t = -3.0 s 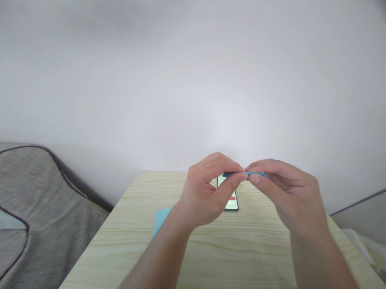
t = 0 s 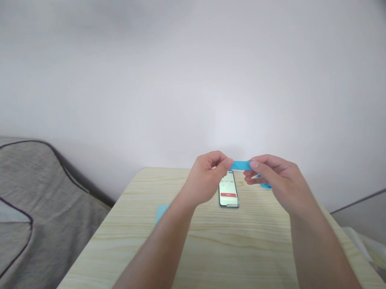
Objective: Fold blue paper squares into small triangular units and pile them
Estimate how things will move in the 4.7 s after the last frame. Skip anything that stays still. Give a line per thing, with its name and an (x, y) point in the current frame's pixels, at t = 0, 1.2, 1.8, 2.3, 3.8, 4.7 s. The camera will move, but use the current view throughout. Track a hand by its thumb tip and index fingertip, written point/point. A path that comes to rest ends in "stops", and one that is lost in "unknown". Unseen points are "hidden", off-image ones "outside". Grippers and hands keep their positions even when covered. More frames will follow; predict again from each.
folded blue paper unit: (240, 165) (239, 162) (241, 165) (244, 167) (284, 199) (305, 193)
left hand: (235, 160)/(229, 173) (236, 163)/(237, 161) (239, 167)/(244, 162) (238, 169)/(243, 163) (230, 166)/(240, 163) (231, 165)/(239, 163)
right hand: (254, 162)/(248, 165) (247, 166)/(246, 163) (246, 169)/(244, 164) (245, 169)/(245, 167) (288, 199)/(285, 199) (312, 193)/(307, 192)

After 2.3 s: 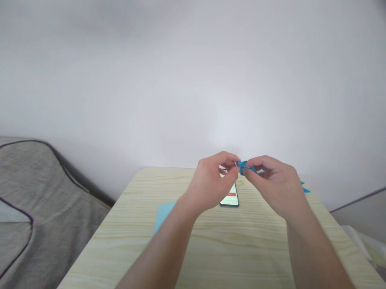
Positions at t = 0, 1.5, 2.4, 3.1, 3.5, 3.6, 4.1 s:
folded blue paper unit: (244, 166) (283, 198) (304, 192) (309, 195) stops
left hand: (237, 168)/(243, 163) (230, 165)/(239, 163) (231, 165)/(239, 163) (210, 177)/(215, 173) (171, 219)/(173, 201) (170, 220)/(172, 203) (171, 219)/(172, 205)
right hand: (245, 169)/(245, 167) (288, 198)/(285, 198) (311, 193)/(306, 191) (247, 206)/(242, 205) (189, 230)/(189, 213) (185, 229)/(187, 213) (185, 230)/(187, 214)

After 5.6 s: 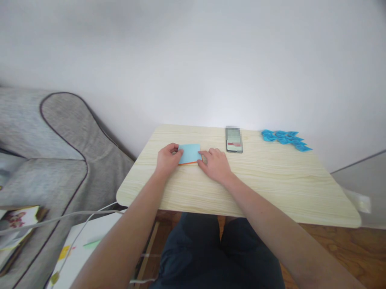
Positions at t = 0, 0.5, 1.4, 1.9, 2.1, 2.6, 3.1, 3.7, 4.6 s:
light blue paper sheet: (189, 153) (212, 151) (226, 172) (222, 173) stops
left hand: (182, 150)/(181, 150) (200, 158)/(204, 155) (220, 181)/(221, 177) (212, 182)/(215, 173) (212, 185)/(217, 176) (213, 188)/(220, 179) stops
right hand: (199, 160)/(200, 153) (222, 155)/(222, 146) (236, 176)/(234, 176) (231, 173)/(233, 176) stops

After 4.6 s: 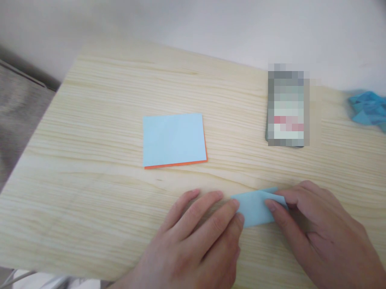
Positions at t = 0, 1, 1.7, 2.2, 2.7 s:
light blue paper sheet: (255, 207) (264, 210) (266, 216) (263, 214) (256, 207)
left hand: (232, 248)/(246, 225) (238, 257)/(257, 234) (241, 276)/(257, 240) (239, 284)/(263, 253) (236, 268)/(253, 243)
right hand: (270, 207)/(276, 209) (270, 220)/(300, 203) (265, 228)/(283, 203) (266, 229)/(277, 206) (258, 224)/(273, 200)

